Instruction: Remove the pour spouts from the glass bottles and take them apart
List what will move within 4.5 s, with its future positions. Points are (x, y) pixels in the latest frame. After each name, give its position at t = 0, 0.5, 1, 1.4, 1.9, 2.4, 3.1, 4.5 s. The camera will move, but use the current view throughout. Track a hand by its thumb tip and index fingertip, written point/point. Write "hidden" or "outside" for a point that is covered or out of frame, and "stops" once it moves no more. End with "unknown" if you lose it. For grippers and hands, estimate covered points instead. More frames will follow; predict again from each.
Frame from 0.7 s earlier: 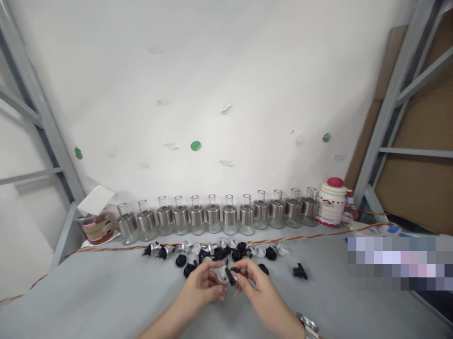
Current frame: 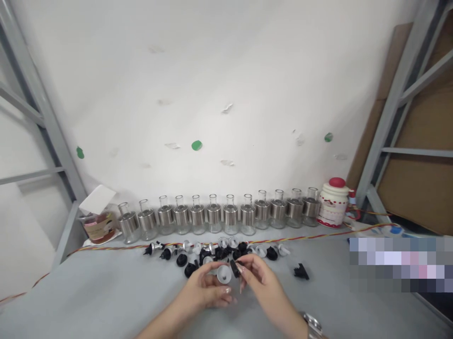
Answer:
silver and clear pour spout body: (224, 274) (226, 274) (221, 269) (228, 281) stops
black round spout cap: (235, 269) (230, 275) (223, 272) (230, 286) (230, 286) (230, 286) (227, 289) (226, 285)
left hand: (230, 292)/(226, 267) (233, 286)/(232, 262) (225, 281)/(225, 265) (234, 298)/(234, 275) (227, 284)/(231, 276) (228, 281)/(231, 282) (225, 276)/(229, 287) (222, 272)/(227, 282)
right hand: (238, 265)/(237, 266) (240, 284)/(231, 275) (243, 275)/(235, 264) (235, 278)/(236, 295) (236, 276)/(237, 297) (234, 273)/(233, 292) (230, 279)/(233, 298) (231, 274)/(227, 294)

